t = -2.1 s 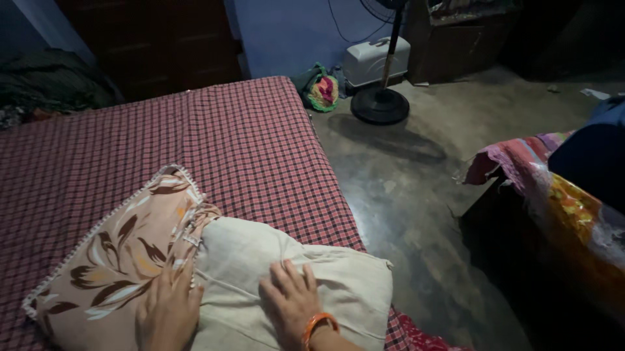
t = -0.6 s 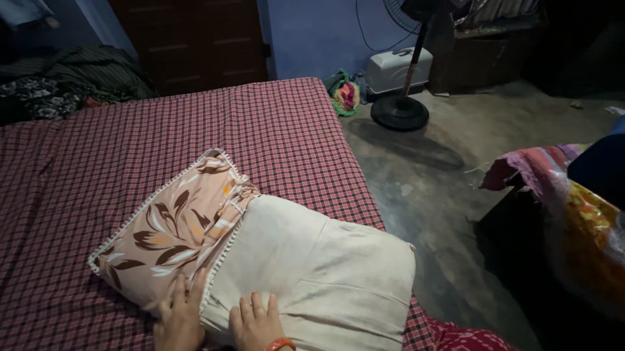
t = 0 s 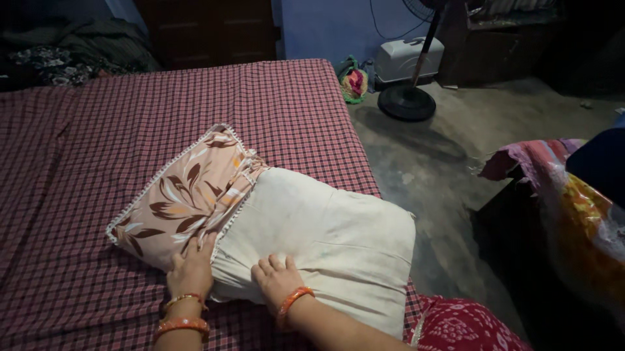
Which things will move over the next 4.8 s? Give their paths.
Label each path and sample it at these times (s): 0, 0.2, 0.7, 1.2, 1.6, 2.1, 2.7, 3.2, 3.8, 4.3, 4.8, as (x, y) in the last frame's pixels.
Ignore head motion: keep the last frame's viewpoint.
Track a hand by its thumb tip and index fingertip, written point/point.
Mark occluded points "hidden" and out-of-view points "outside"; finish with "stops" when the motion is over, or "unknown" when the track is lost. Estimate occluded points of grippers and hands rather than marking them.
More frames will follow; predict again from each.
off-white pillow: (293, 244) (296, 241) (302, 241) (307, 257) (315, 257) (317, 257) (315, 271) (319, 281) (317, 289) (316, 289) (309, 287)
peach leaf-print pillowcase: (186, 203) (188, 205) (196, 205) (194, 215) (197, 215) (200, 225) (192, 235) (186, 247) (182, 255) (175, 252) (165, 238)
left hand: (203, 257)/(212, 234) (201, 258)/(212, 235) (200, 260)/(206, 234) (195, 261)/(157, 252) (185, 264)/(169, 256) (148, 254)/(147, 249) (263, 218)/(250, 192) (260, 225)/(260, 217) (274, 236)/(263, 235) (260, 216)/(236, 195) (207, 209)/(203, 209)
right hand: (271, 294)/(258, 269) (282, 292)/(270, 275) (293, 303)/(289, 288) (255, 311)/(246, 259) (259, 302)/(247, 270) (275, 300)/(265, 290) (289, 245)/(282, 226) (287, 239)/(278, 212) (288, 237)/(281, 228) (285, 245)/(278, 227) (267, 247)/(252, 233)

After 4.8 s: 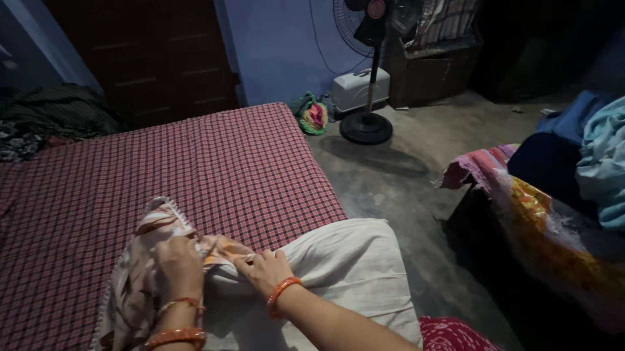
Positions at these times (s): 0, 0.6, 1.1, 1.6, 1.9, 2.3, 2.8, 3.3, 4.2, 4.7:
off-white pillow: (298, 307) (294, 307) (288, 301) (287, 296) (291, 307) (297, 309) (290, 303) (293, 298) (297, 300) (303, 301)
peach leaf-print pillowcase: (151, 273) (154, 254) (165, 259) (170, 262) (164, 271) (153, 306) (149, 303) (147, 313) (134, 325) (134, 328)
left hand: (193, 240)/(189, 240) (139, 239)/(134, 238) (190, 216)/(173, 209) (163, 198)/(161, 207) (99, 230)/(104, 237) (30, 325)/(31, 334) (171, 249)/(141, 248) (122, 270)/(132, 273) (168, 277)/(145, 249) (162, 289)/(160, 250)
right hand: (254, 271)/(238, 259) (249, 300)/(242, 287) (261, 291)/(256, 266) (245, 267)/(243, 251) (254, 269)/(246, 249) (269, 266)/(267, 251) (267, 264)/(256, 241) (273, 268)/(245, 244) (258, 276)/(237, 260) (256, 304)/(243, 294)

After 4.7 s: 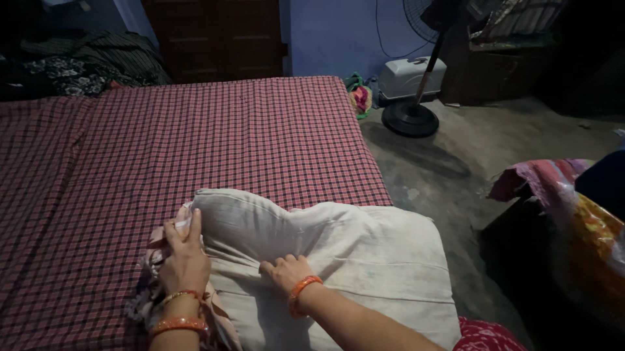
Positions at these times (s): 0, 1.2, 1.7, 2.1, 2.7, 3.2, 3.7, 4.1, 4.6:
off-white pillow: (320, 281) (313, 281) (304, 271) (302, 266) (315, 256) (314, 249) (310, 247) (302, 253) (305, 286)
peach leaf-print pillowcase: (166, 278) (172, 305) (153, 314) (144, 312) (165, 283) (173, 267) (159, 266) (126, 231) (226, 229)
left hand: (193, 247)/(195, 211) (157, 258)/(159, 253) (154, 287)/(136, 269) (202, 275)/(173, 261) (234, 316)/(208, 264) (218, 302)/(180, 254) (157, 286)/(141, 272) (109, 254)/(94, 235) (203, 237)/(190, 215)
right hand: (276, 276)/(265, 265) (278, 266)/(273, 260) (277, 265)/(273, 253) (251, 299)/(239, 264) (258, 295)/(246, 264) (262, 279)/(254, 260) (275, 252)/(273, 242) (268, 273)/(260, 261) (249, 280)/(274, 211)

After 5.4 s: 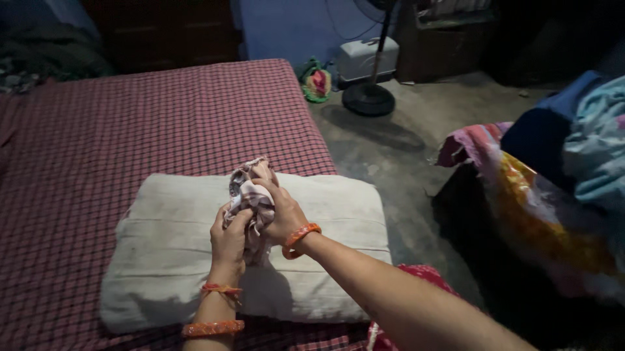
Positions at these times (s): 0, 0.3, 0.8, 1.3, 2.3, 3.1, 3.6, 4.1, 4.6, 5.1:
peach leaf-print pillowcase: (252, 203) (285, 189) (345, 161) (397, 138) (520, 110) (620, 107) outside outside outside outside
left hand: (247, 210)/(244, 200) (277, 198)/(272, 188) (336, 168)/(333, 158) (385, 146)/(379, 138) (496, 119)/(489, 113) (583, 120)/(580, 113) outside outside outside outside
right hand: (253, 224)/(256, 179) (284, 210)/(289, 169) (337, 184)/(349, 142) (386, 163)/(400, 124) (498, 132)/(523, 104) (589, 138)/(620, 110) outside outside outside outside

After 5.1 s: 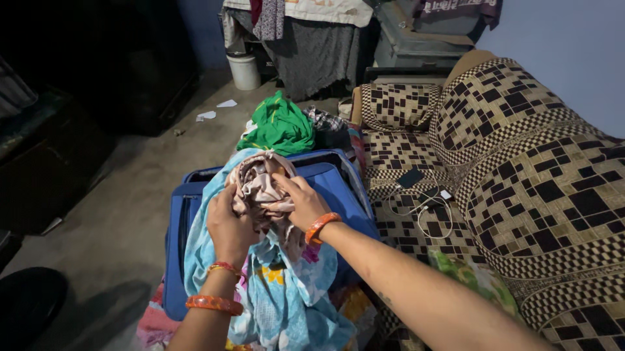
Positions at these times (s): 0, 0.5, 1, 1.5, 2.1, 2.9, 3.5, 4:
peach leaf-print pillowcase: (264, 190) (274, 190) (290, 200) (299, 205) (312, 199) (310, 201) hidden hidden
left hand: (242, 207)/(235, 185) (258, 199)/(245, 177) (290, 214)/(279, 191) (293, 222)/(286, 200) (317, 211)/(305, 184) (428, 225)/(426, 201) (576, 314)/(579, 282) outside
right hand: (293, 209)/(275, 176) (291, 213)/(287, 174) (302, 238)/(302, 195) (305, 242)/(303, 200) (326, 237)/(329, 193) (422, 257)/(442, 213) (552, 346)/(597, 304) outside

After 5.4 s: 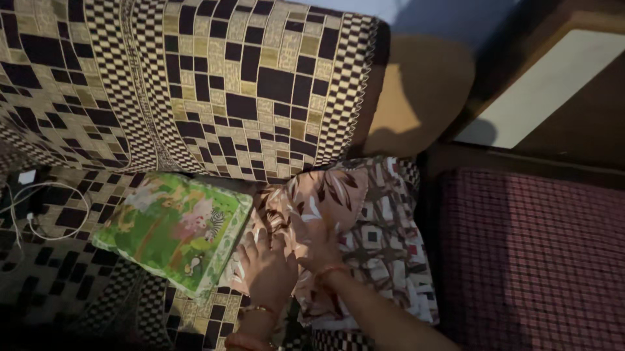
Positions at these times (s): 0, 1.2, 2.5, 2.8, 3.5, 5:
peach leaf-print pillowcase: (301, 229) (299, 230) (281, 217) (277, 201) (348, 192) hidden
left hand: (292, 255)/(278, 233) (305, 269)/(285, 231) (266, 229)/(249, 197) (251, 207)/(241, 175) (281, 93)/(264, 80) unknown
right hand: (297, 260)/(320, 220) (296, 231)/(321, 218) (276, 233)/(289, 195) (255, 290)/(294, 191) (288, 348)/(406, 212) unknown

